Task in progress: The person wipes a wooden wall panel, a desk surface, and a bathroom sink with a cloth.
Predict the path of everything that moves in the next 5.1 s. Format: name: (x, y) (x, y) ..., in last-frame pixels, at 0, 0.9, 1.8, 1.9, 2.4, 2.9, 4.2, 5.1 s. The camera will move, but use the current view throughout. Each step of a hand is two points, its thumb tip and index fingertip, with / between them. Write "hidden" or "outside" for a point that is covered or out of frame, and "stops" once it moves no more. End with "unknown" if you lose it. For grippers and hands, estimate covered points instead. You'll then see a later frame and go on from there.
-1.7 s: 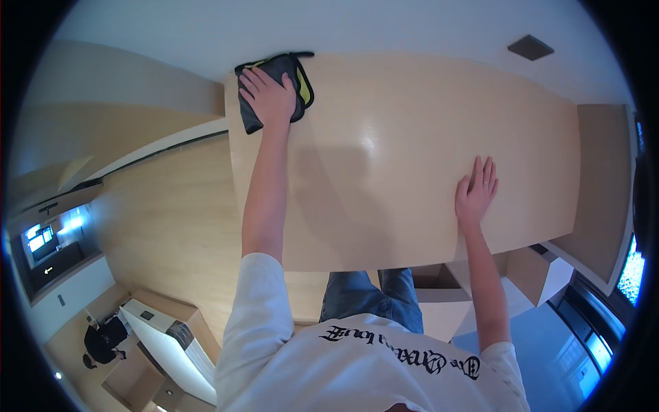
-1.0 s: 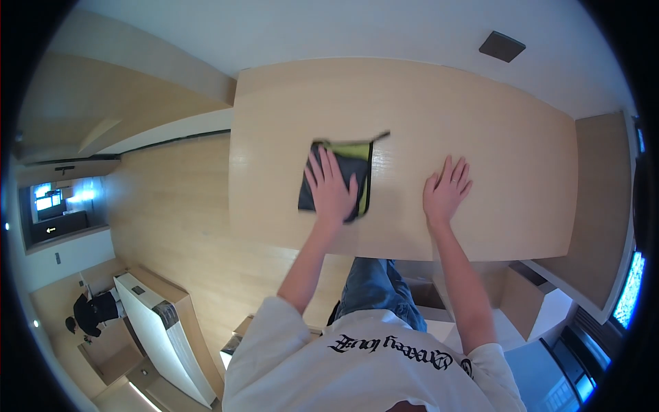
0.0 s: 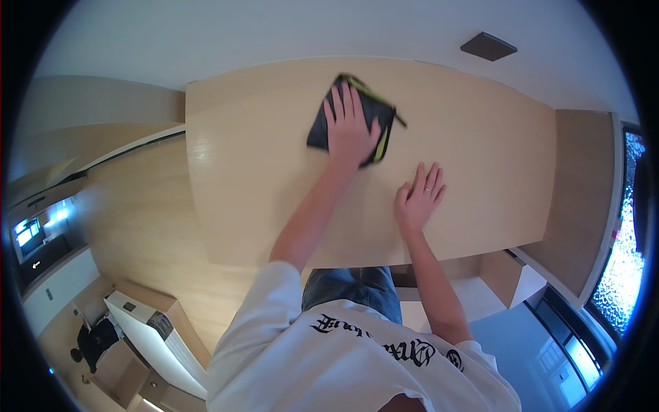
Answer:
dark gray and yellow-green cleaning cloth: (352, 121) (380, 187) (418, 224) (426, 194) (451, 161) (459, 143) (485, 116) (508, 117)
left hand: (374, 120)/(352, 88) (394, 186)/(376, 158) (431, 231)/(421, 205) (439, 197)/(429, 168) (463, 170)/(458, 141) (472, 151)/(470, 121) (496, 120)/(490, 98) (518, 127)/(516, 104)
right hand: (408, 185)/(423, 164) (496, 199)/(512, 191) (503, 202)/(516, 198) (503, 202)/(517, 198) (500, 204)/(514, 200) (495, 208)/(510, 202) (497, 228)/(508, 213) (516, 218)/(524, 210)

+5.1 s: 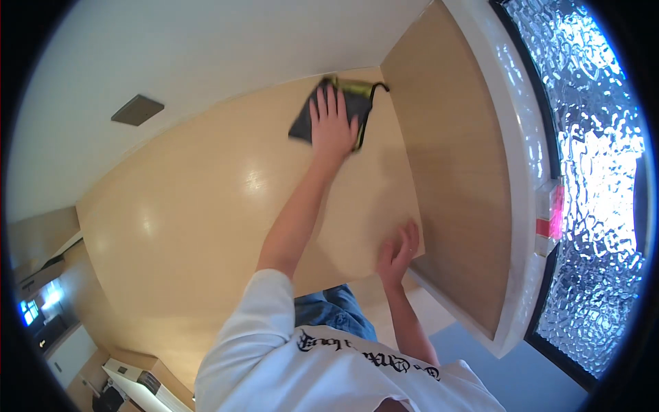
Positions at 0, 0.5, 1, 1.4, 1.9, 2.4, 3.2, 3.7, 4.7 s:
dark gray and yellow-green cleaning cloth: (334, 113) (374, 144) (389, 170) (383, 223) (271, 247) (370, 225) (448, 273) (415, 282) (469, 293)
left hand: (357, 119)/(340, 91) (395, 150)/(386, 120) (409, 180)/(400, 148) (394, 248)/(400, 217) (285, 257)/(277, 233) (382, 232)/(379, 214) (449, 304)/(443, 275) (434, 283)/(425, 269) (432, 338)/(444, 329)
right hand: (389, 243)/(400, 228) (409, 254)/(411, 240) (396, 260)/(393, 254) (395, 288)/(390, 285) (400, 299)/(397, 293) (399, 296)/(396, 290) (409, 297)/(407, 291) (435, 289)/(430, 283) (441, 305)/(475, 294)

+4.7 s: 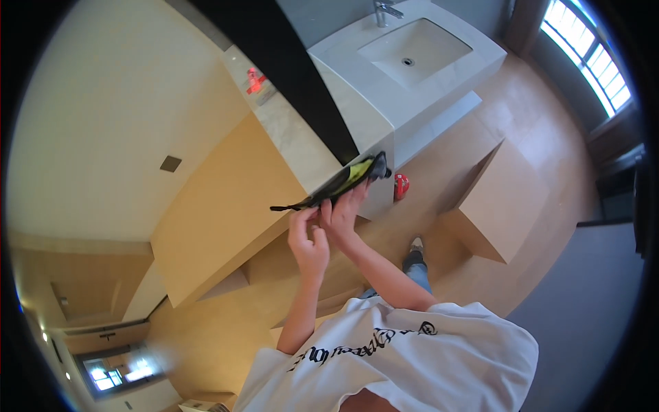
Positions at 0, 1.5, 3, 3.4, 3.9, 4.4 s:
dark gray and yellow-green cleaning cloth: (348, 179) (377, 144) (345, 183) (381, 187) (357, 203) (391, 187)
left hand: (316, 227)/(314, 210) (304, 141)/(263, 111) (290, 134)/(260, 112) (294, 132)/(266, 118) (300, 159)/(279, 151) (297, 210)/(254, 192)
right hand: (320, 198)/(351, 175) (371, 145)/(397, 127) (321, 183)/(346, 174) (384, 176)/(391, 174) (365, 193)/(344, 192) (395, 173)/(388, 178)

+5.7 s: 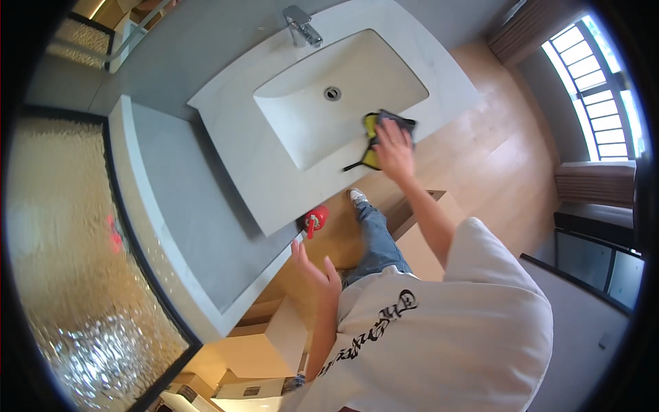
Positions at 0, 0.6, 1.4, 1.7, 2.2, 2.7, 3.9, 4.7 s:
dark gray and yellow-green cleaning cloth: (387, 139) (437, 116) (453, 92) (444, 106) (426, 74) (391, 24) (359, 37) (323, 59)
left hand: (325, 258)/(299, 245) (291, 193)/(268, 186) (288, 197)/(270, 186) (291, 195)/(272, 185) (290, 199)/(272, 188) (284, 200)/(263, 204) (294, 198)/(272, 200) unknown
right hand: (376, 146)/(379, 128) (425, 115)/(438, 102) (438, 84)/(454, 77) (427, 103)/(449, 94) (406, 63)/(428, 58) (378, 19)/(395, 11) (347, 45)/(353, 28) (309, 73)/(310, 55)

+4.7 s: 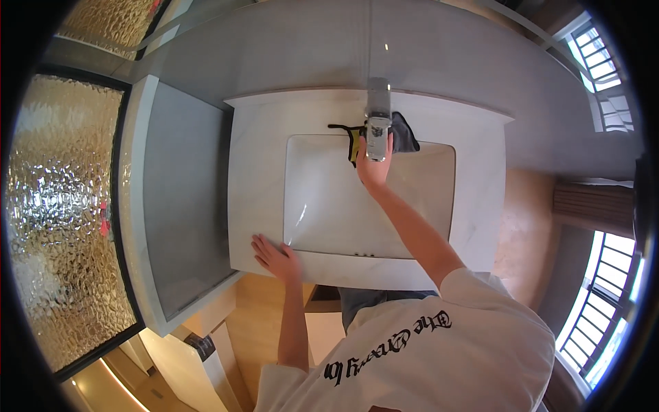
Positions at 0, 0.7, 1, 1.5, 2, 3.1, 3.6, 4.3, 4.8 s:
dark gray and yellow-green cleaning cloth: (383, 137) (292, 125) (350, 122) (266, 154) (266, 127) (272, 149) (270, 246) (265, 180) (272, 176)
right hand: (360, 142)/(374, 123) (274, 142)/(274, 122) (332, 124)/(345, 104) (257, 175)/(251, 165) (246, 140)/(245, 119) (479, 242)/(495, 238) (481, 233)/(496, 232) stops

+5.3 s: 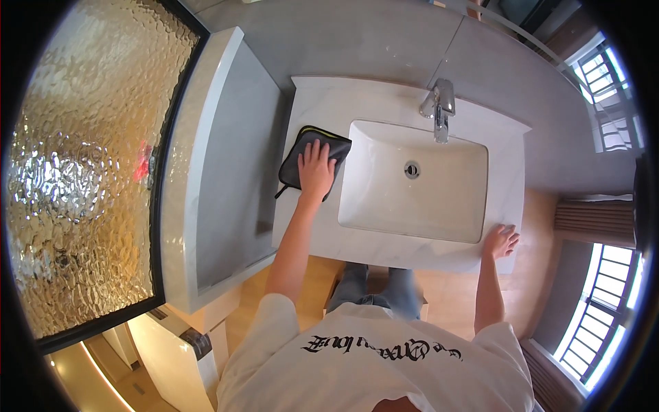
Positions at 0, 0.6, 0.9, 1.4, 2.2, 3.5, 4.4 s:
dark gray and yellow-green cleaning cloth: (314, 161) (316, 224) (307, 180) (303, 160) (453, 248) (497, 210) (497, 164)
left hand: (333, 161)/(325, 144) (340, 219)/(326, 198) (329, 176)/(315, 156) (323, 155)/(309, 136) (473, 262)/(472, 238) (452, 250)/(453, 233) (459, 247)/(459, 244)

